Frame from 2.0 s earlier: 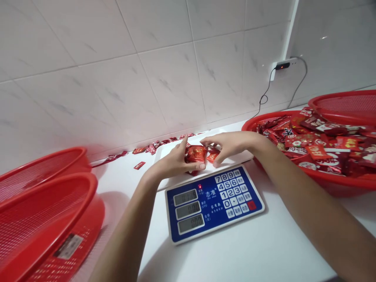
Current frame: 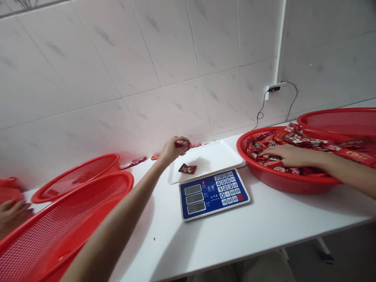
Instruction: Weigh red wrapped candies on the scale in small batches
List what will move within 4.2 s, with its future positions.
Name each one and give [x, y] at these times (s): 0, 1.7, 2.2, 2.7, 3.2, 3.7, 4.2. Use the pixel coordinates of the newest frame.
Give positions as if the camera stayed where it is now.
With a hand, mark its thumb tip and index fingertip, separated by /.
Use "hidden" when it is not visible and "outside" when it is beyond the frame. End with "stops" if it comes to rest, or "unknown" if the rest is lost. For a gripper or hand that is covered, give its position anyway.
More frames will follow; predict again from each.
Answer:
bunch of red wrapped candies: [182, 144] hidden [109, 211] [109, 211] hidden hidden hidden
right hand: [277, 159]/[259, 157] [279, 163]/[261, 158] [266, 152]/[258, 144] [265, 140]/[265, 127] [270, 137]/[267, 135] [285, 142]/[277, 143] [279, 160]/[269, 157]

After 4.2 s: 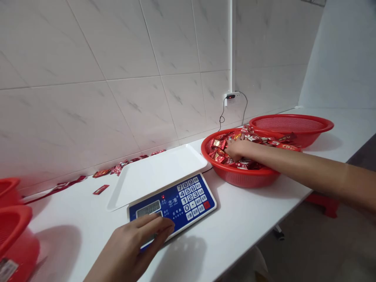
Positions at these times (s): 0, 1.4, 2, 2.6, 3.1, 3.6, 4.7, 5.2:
large red and white candy packet: hidden [228, 145] [225, 143] [141, 140] [143, 166] [144, 179] stops
dark red candy with white lettering: hidden hidden [225, 128] [154, 121] [161, 142] [154, 150] [161, 150] [161, 153]
long orange-red wrapped candy: hidden [236, 122] [239, 118] [175, 117] [178, 136] [169, 138] [176, 136] [172, 140]
left hand: [170, 227]/[174, 230] [86, 201]/[86, 200] [97, 208]/[100, 203] [149, 146]/[143, 140] [141, 166]/[146, 162] [145, 166]/[151, 164] [125, 143]/[124, 143] [158, 163]/[157, 158]
right hand: [239, 160]/[231, 158] [226, 139]/[230, 135] [222, 134]/[229, 131] [156, 130]/[164, 127] [164, 148]/[170, 148] [162, 153]/[166, 152] [167, 151]/[171, 151] [167, 154]/[168, 154]

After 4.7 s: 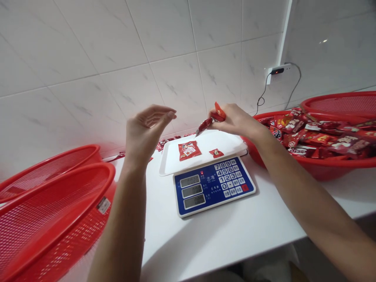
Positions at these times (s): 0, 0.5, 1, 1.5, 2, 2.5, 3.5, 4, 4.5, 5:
small red wrapped candy: [216, 153] [216, 153] [216, 153] [216, 153] [216, 153] [216, 153] [201, 133] [196, 152] [192, 158] [192, 158]
dark red candy with white lettering: [204, 125] [202, 129] [200, 138] [207, 151] stops
dark red wrapped candy: hidden hidden hidden hidden [199, 122] [206, 143] stops
long orange-red wrapped candy: [219, 111] [214, 116] [215, 118] [223, 105] [225, 102] [223, 102] [236, 92] [204, 127] [199, 138] [178, 134]
crimson wrapped candy: hidden hidden hidden [213, 129] [209, 126] [215, 126] [228, 99] [218, 115] [211, 128] [204, 138]
left hand: [176, 114]/[176, 113] [203, 137]/[201, 132] [193, 140]/[194, 142] [202, 136]/[198, 139] [197, 132]/[187, 138] [199, 145]/[200, 148] [200, 137]/[202, 135] [188, 153]/[193, 154] [198, 139]/[196, 137] [181, 135]/[180, 133]
right hand: [208, 127]/[212, 127] [207, 130]/[209, 130] [208, 131]/[206, 131] [195, 114]/[199, 120] [197, 103]/[191, 113] [198, 111]/[197, 117] [208, 99]/[207, 107] [199, 140]/[197, 134] [193, 150]/[196, 150] [206, 140]/[199, 133]

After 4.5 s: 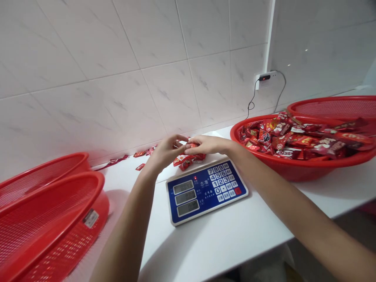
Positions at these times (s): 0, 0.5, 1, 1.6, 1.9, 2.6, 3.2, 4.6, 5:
long orange-red wrapped candy: [192, 144] [171, 140] [164, 161] [171, 168] stops
crimson wrapped candy: [203, 134] [197, 143] [208, 148] stops
shiny red wrapped candy: hidden hidden hidden hidden hidden [261, 118] [222, 124] [192, 147] [192, 147]
small orange-red wrapped candy: hidden hidden hidden hidden hidden hidden [219, 112] hidden [181, 123]
left hand: [190, 145]/[189, 143] [174, 141]/[173, 140] [167, 159]/[165, 160] [169, 159]/[167, 157] [163, 141]/[160, 142] [162, 130]/[162, 135] [152, 131]/[152, 136] [164, 135]/[162, 140] [165, 139]/[160, 144]
right hand: [186, 156]/[189, 156] [199, 146]/[192, 139] [213, 133]/[209, 129] [258, 151]/[245, 139] [260, 141]/[252, 138] [257, 118]/[255, 122] [220, 109]/[222, 115] unknown

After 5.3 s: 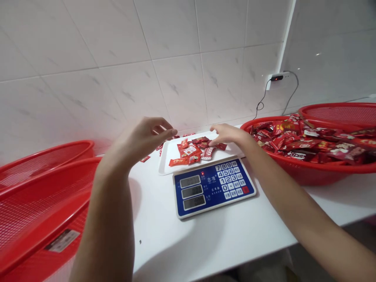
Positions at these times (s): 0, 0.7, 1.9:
crimson wrapped candy: [219, 146] [220, 135] hidden
left hand: [178, 133]/[173, 139] [180, 134]/[174, 139] [190, 131]/[183, 126]
right hand: [208, 148]/[208, 136] [219, 138]/[214, 127] [252, 118]/[252, 109]

